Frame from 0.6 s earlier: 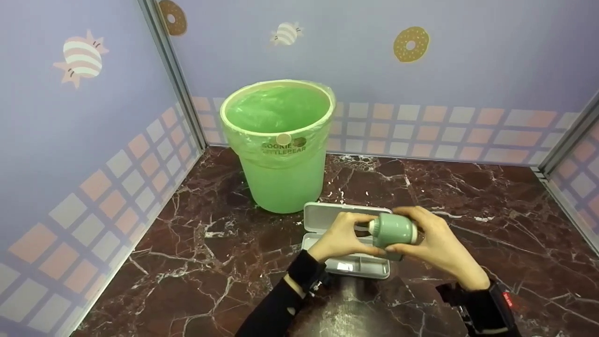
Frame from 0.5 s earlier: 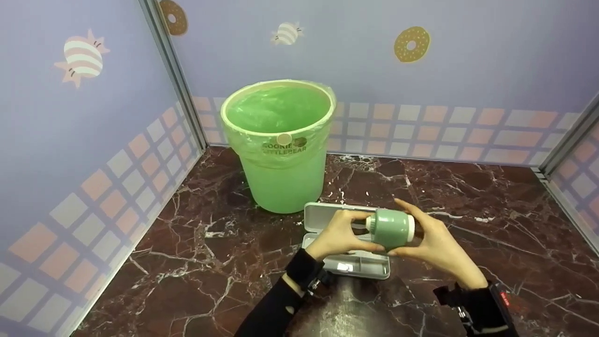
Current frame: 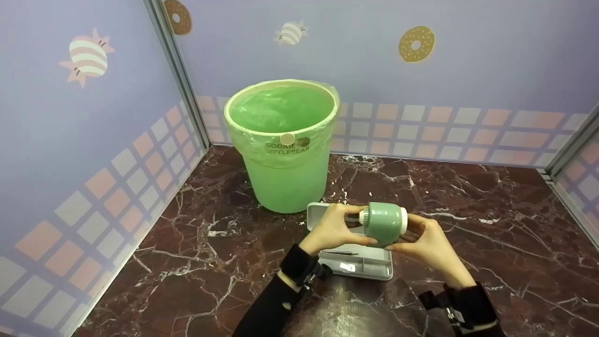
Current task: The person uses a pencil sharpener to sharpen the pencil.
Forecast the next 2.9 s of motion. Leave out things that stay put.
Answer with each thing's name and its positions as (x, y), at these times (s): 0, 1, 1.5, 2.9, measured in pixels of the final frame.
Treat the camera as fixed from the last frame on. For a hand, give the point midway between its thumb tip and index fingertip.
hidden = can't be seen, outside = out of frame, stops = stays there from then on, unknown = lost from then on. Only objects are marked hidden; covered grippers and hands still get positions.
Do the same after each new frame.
green pencil sharpener: (385, 223) (365, 212) (369, 217) hidden
clear plastic shavings drawer: hidden (414, 227) (396, 152) hidden
left hand: (373, 223) (356, 215) (359, 219) unknown
right hand: (385, 228) (416, 222) (399, 147) unknown

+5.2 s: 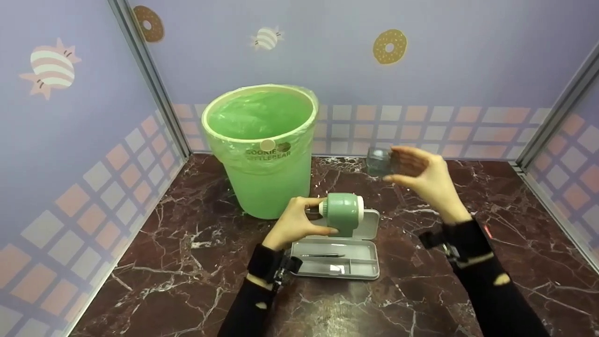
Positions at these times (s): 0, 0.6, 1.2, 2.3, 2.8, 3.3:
green pencil sharpener: (343, 213) (344, 210) (360, 220) (370, 226) (388, 232) hidden
clear plastic shavings drawer: (380, 162) (376, 221) hidden hidden hidden hidden
left hand: (335, 217) (336, 212) (350, 220) (360, 227) (355, 222) unknown
right hand: (386, 161) (382, 215) (368, 221) (363, 219) (383, 225) unknown

